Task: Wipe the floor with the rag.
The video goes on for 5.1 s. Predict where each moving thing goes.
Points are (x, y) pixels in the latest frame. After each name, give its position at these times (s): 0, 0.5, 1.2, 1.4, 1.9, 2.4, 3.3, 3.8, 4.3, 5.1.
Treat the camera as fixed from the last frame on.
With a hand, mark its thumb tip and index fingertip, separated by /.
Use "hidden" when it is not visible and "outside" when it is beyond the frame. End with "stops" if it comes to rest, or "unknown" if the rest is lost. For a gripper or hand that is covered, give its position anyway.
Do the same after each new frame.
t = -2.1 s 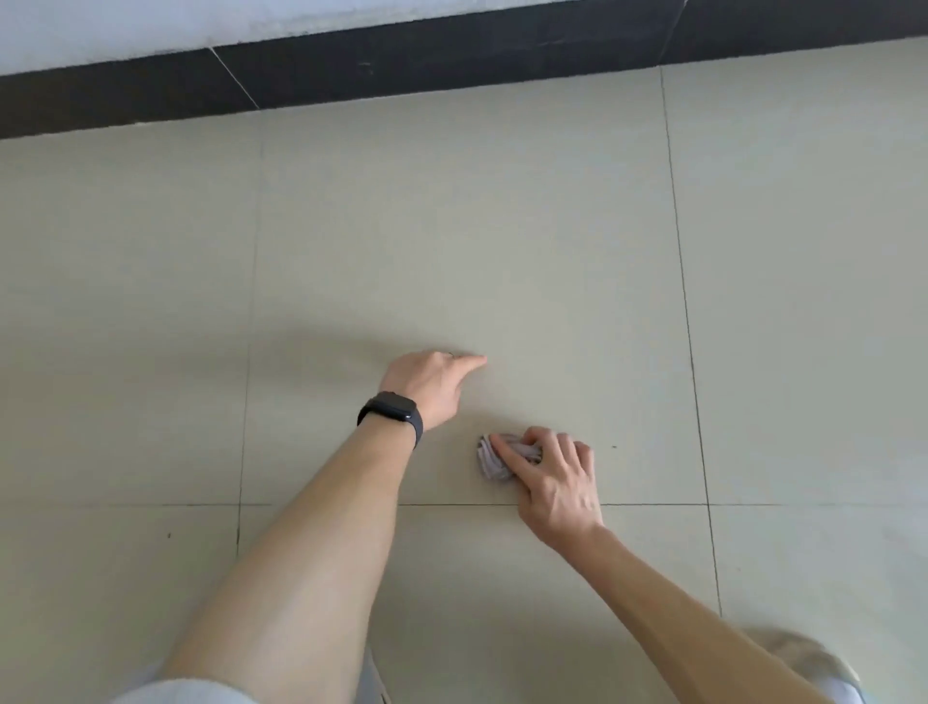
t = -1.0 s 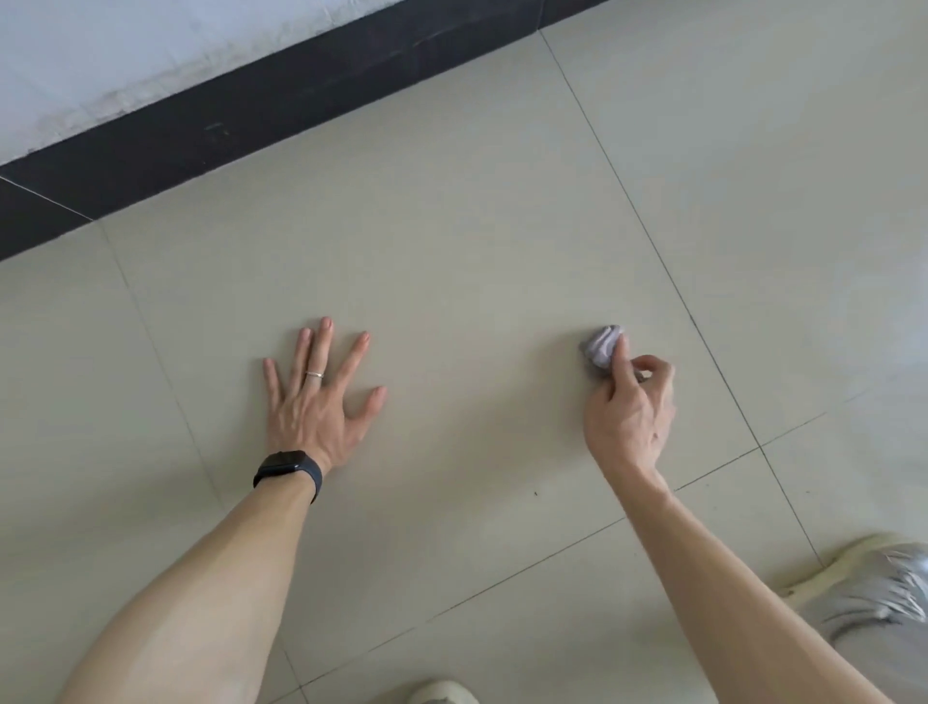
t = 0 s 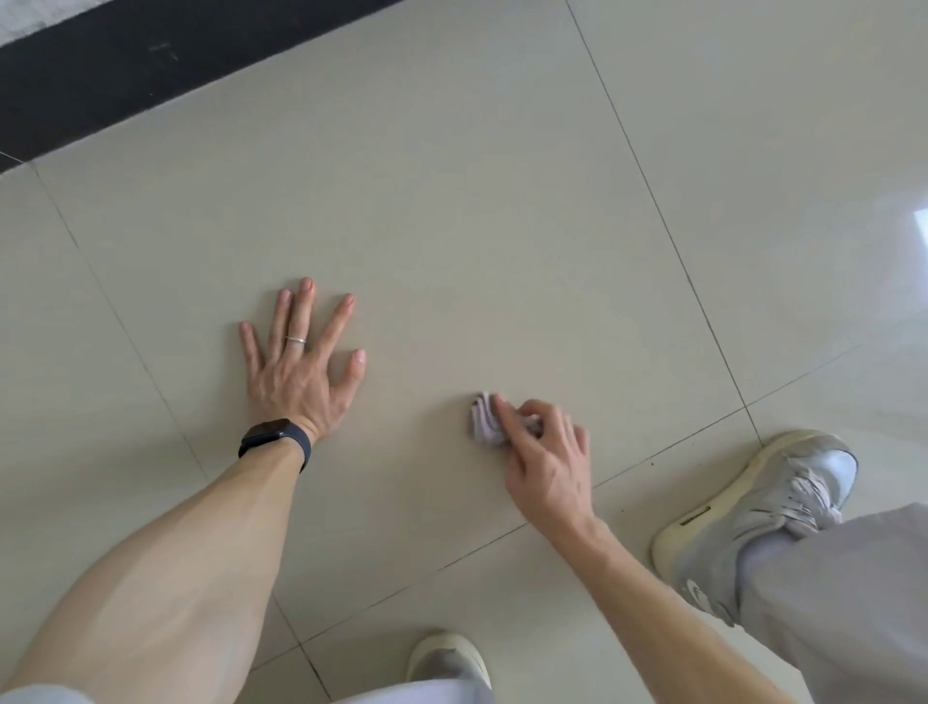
small gray rag: (493, 421) (431, 340) (488, 75) (359, 169) (352, 42) (408, 151) (380, 477) (316, 346) (271, 354) (299, 623)
left hand: (354, 355)/(343, 300) (354, 355)/(342, 297) (351, 346)/(309, 286) (350, 348)/(309, 289) (351, 349)/(308, 286) (351, 349)/(310, 287) (315, 348)/(289, 299) (254, 491)/(207, 461) (214, 569)/(157, 553) (203, 578)/(155, 555)
right hand: (523, 443)/(504, 396) (468, 350)/(436, 309) (507, 122)/(498, 57) (391, 184)/(360, 145) (355, 102)/(362, 39) (439, 161)/(404, 140) (419, 471)/(375, 460) (347, 378)/(317, 334) (317, 375)/(270, 342) (339, 604)/(285, 612)

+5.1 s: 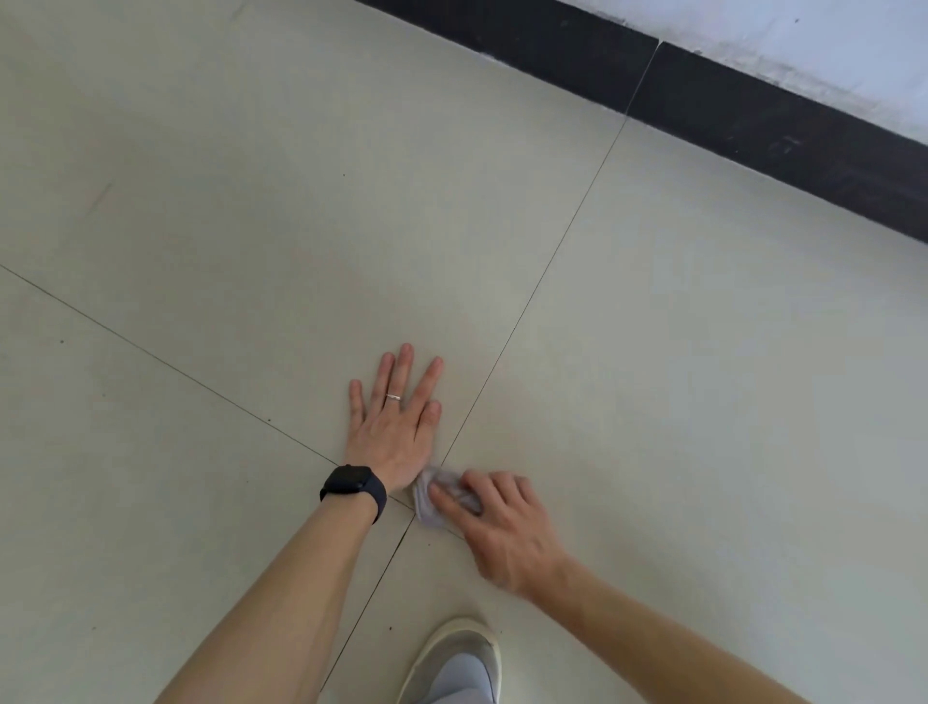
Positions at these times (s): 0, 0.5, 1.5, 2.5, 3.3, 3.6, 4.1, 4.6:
small gray rag: (439, 498) (650, 335) (655, 272) (726, 299) (504, 364) (503, 360) (546, 297) (509, 269)
left hand: (428, 399)/(432, 355) (492, 330)/(488, 284) (528, 266)/(525, 220) (528, 269)/(521, 221) (532, 264)/(529, 219) (489, 302)/(507, 281) (450, 266)/(465, 251) (419, 182)/(430, 144)
right hand: (473, 521)/(443, 480) (654, 373)/(658, 329) (704, 307)/(676, 260) (747, 355)/(743, 300) (534, 418)/(514, 359) (526, 437)/(525, 385) (566, 323)/(557, 289) (515, 324)/(524, 271)

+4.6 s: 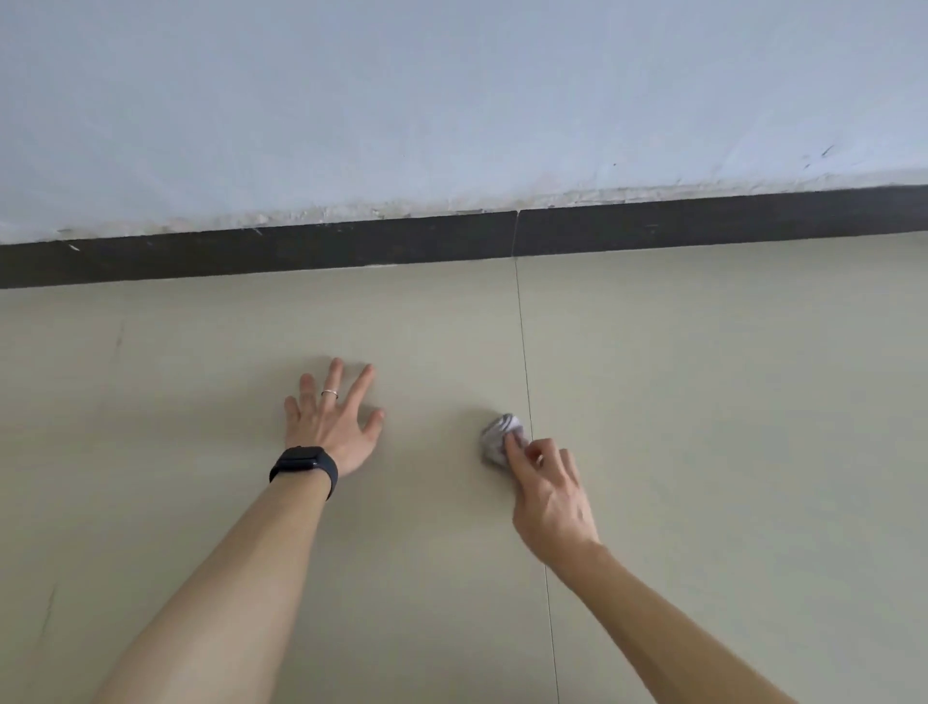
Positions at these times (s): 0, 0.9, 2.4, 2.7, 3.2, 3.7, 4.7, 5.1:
small gray rag: (502, 441) (495, 275) (427, 703) (544, 486) (374, 471) (233, 492) (136, 507) (329, 381)
left hand: (377, 407)/(368, 366) (346, 361)/(324, 325) (410, 498)/(412, 448) (409, 549)/(407, 498) (223, 622)/(206, 573) (64, 586)/(28, 559) (48, 574)/(4, 557) (55, 575)/(7, 559)
right hand: (537, 489)/(515, 436) (514, 309)/(507, 268) outside/(432, 664) (570, 528)/(560, 471) (407, 499)/(383, 453) (263, 492)/(233, 465) (170, 498)/(135, 481) (346, 423)/(341, 374)

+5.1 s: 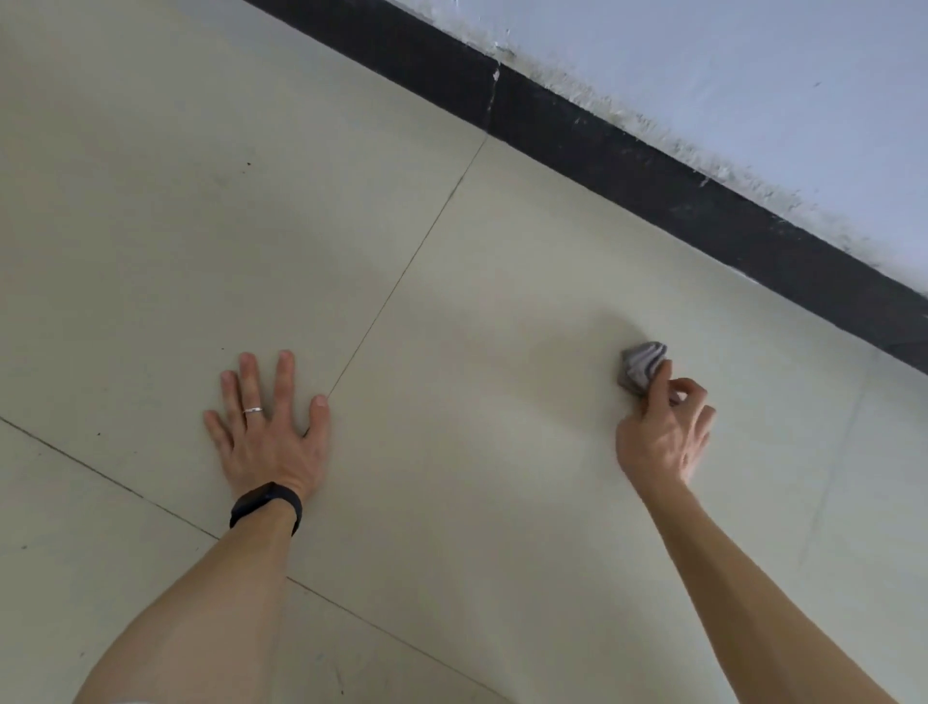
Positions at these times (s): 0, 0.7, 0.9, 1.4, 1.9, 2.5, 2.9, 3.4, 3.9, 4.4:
small gray rag: (644, 369) (660, 386) (600, 364) (551, 261) (523, 296) (544, 292) (510, 165) (382, 107) (414, 146) (385, 324)
left hand: (316, 401)/(279, 360) (502, 339)/(482, 290) (502, 339)/(484, 287) (502, 339)/(482, 287) (503, 336)/(483, 285) (344, 298)/(317, 252) (339, 295)/(309, 244) (344, 302)/(316, 252) (343, 301)/(313, 249) (337, 292)/(310, 244)
right hand: (642, 421)/(662, 370) (649, 416)/(685, 387) (627, 389)/(627, 347) (572, 292)/(571, 250) (551, 310)/(537, 272) (571, 322)/(564, 272) (529, 179)/(526, 159) (403, 123)/(388, 88) (439, 161)/(420, 127) (410, 343)/(388, 303)

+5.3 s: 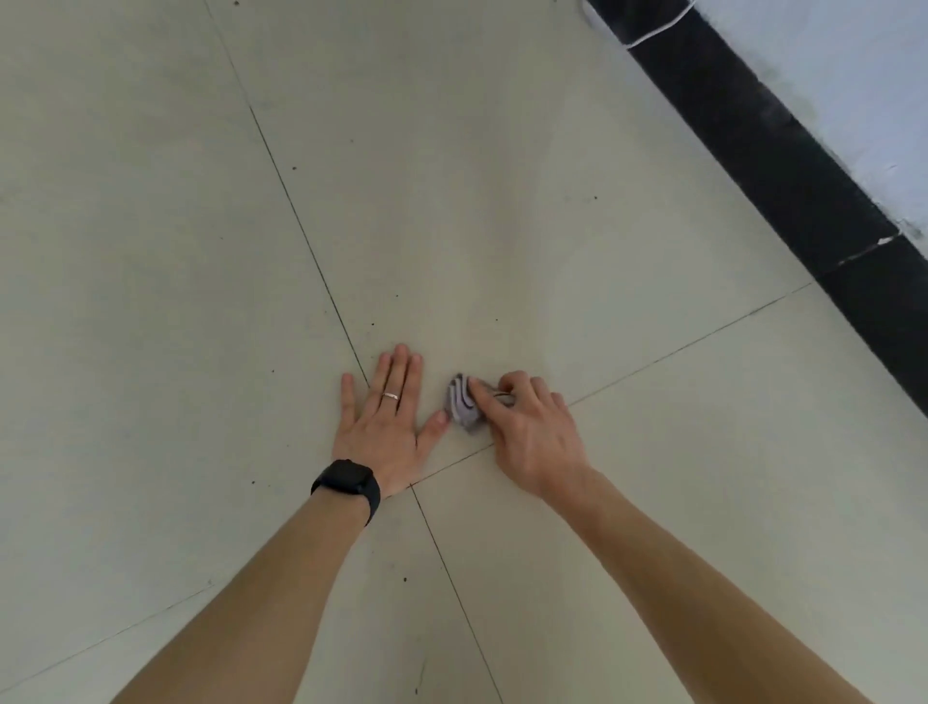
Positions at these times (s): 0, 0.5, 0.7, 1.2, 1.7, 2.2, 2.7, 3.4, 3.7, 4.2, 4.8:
small gray rag: (470, 402) (426, 340) (471, 399) outside outside outside hidden hidden hidden hidden hidden
left hand: (439, 405)/(409, 351) (440, 402)/(408, 350) (437, 403)/(408, 350) (492, 453)/(492, 400) outside outside unknown
right hand: (497, 424)/(479, 383) (455, 358)/(435, 324) (497, 418)/(474, 383) outside outside outside unknown

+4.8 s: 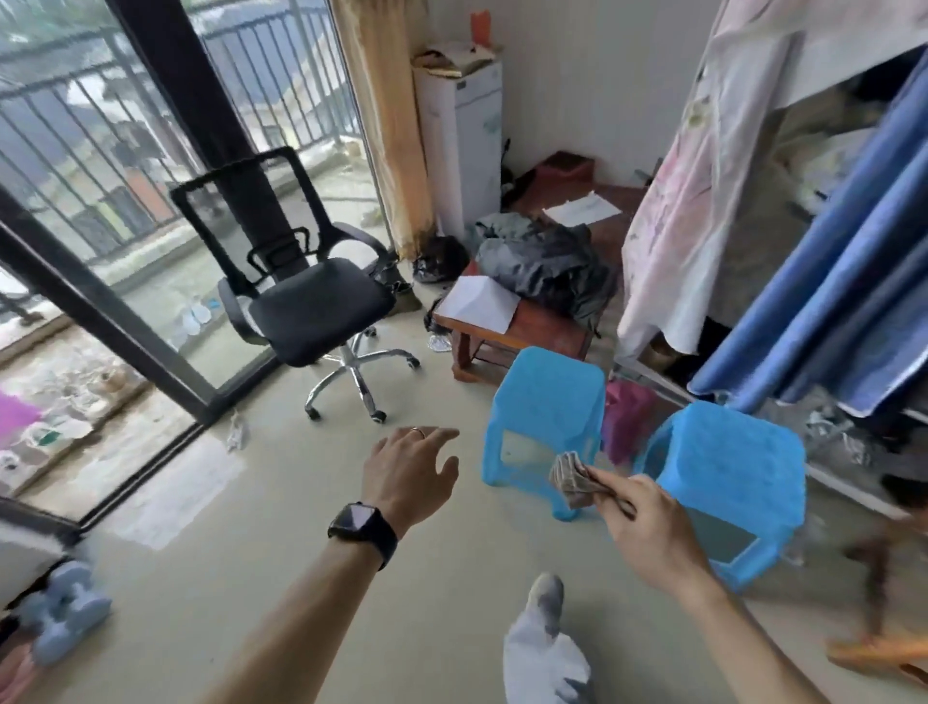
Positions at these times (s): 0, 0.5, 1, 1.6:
small gray rag: (574, 479) (568, 391) (569, 374) (561, 373)
left hand: (456, 453)/(457, 424) (508, 362)/(510, 351) (524, 368)/(529, 355) (536, 380)/(540, 363)
right hand: (596, 498)/(581, 469) (580, 393)/(576, 382) (574, 377)/(576, 372) (548, 402)/(562, 384)

